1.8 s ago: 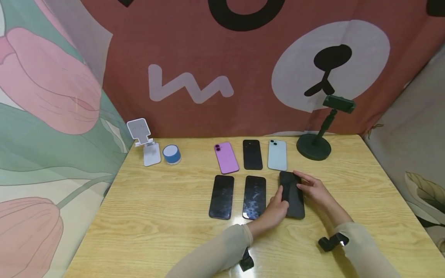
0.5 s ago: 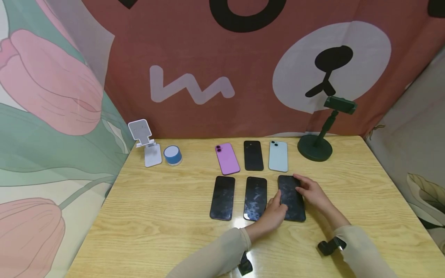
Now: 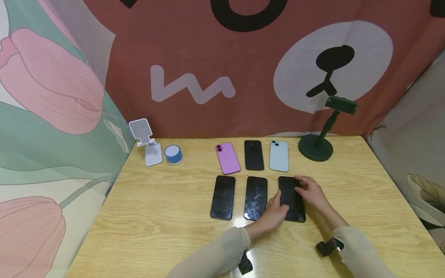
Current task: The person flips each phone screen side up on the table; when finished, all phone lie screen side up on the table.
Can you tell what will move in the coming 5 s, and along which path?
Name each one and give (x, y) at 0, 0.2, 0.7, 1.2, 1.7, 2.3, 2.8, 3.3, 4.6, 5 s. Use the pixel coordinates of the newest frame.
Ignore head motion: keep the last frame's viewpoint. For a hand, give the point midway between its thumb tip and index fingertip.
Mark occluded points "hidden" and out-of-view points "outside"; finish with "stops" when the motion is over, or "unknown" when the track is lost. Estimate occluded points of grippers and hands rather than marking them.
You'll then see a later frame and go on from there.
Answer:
left hand: (287, 197) (288, 197) (287, 196) (283, 175) (282, 164) (280, 164) (280, 166) (281, 166) (283, 160) (284, 158)
right hand: (298, 183) (299, 183) (299, 182) (297, 168) (287, 150) (286, 144) (283, 145) (284, 146) (290, 139) (290, 138)

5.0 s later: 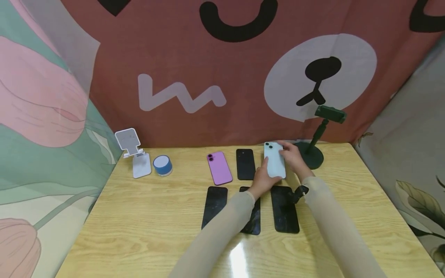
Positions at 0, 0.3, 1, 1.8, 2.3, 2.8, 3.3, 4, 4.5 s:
left hand: (276, 166) (276, 166) (276, 162) (270, 159) (268, 164) (271, 167) stops
right hand: (282, 146) (280, 144) (281, 141) (278, 146) (279, 149) (282, 149) (280, 151) stops

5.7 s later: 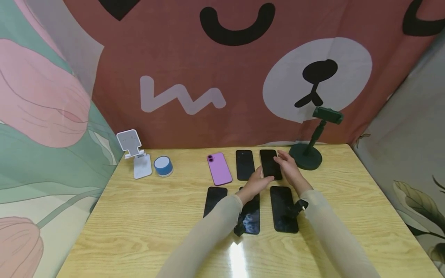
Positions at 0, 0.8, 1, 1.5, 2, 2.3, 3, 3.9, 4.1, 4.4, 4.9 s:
left hand: (269, 170) (246, 170) (245, 170) (248, 173) (248, 172) (249, 173) (251, 173) (253, 169) stops
right hand: (278, 154) (255, 150) (251, 150) (248, 152) (249, 154) (249, 153) (250, 151) (255, 148) stops

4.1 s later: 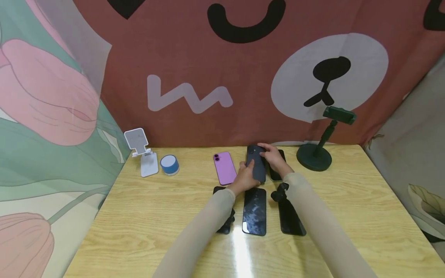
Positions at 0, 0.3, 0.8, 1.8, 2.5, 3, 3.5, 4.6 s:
left hand: (259, 170) (258, 170) (261, 168) (253, 157) (250, 158) (251, 162) (252, 164) (254, 165)

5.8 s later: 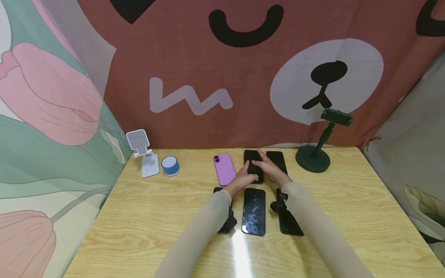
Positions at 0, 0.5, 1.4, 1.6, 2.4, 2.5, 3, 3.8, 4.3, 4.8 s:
left hand: (255, 168) (255, 170) (253, 169) (251, 169) (222, 170) (221, 171) (225, 173) stops
right hand: (257, 155) (257, 156) (260, 159) (260, 159) (252, 155) (248, 155) (229, 153) (226, 158) stops

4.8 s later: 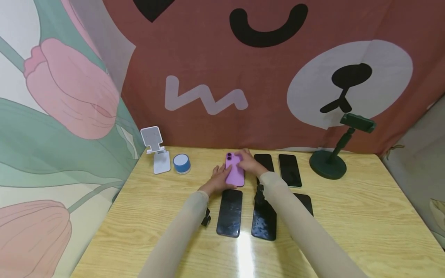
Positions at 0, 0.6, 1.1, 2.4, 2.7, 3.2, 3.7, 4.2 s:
pink phone: (235, 170) (237, 168) (240, 166) (242, 163) (242, 160) (242, 155) (240, 160) (240, 163)
left hand: (236, 176) (237, 176) (239, 174) (244, 169) (243, 167) (241, 160) (235, 158) (233, 161)
right hand: (238, 160) (244, 155) (248, 153) (252, 149) (252, 146) (249, 146) (248, 150) (248, 153)

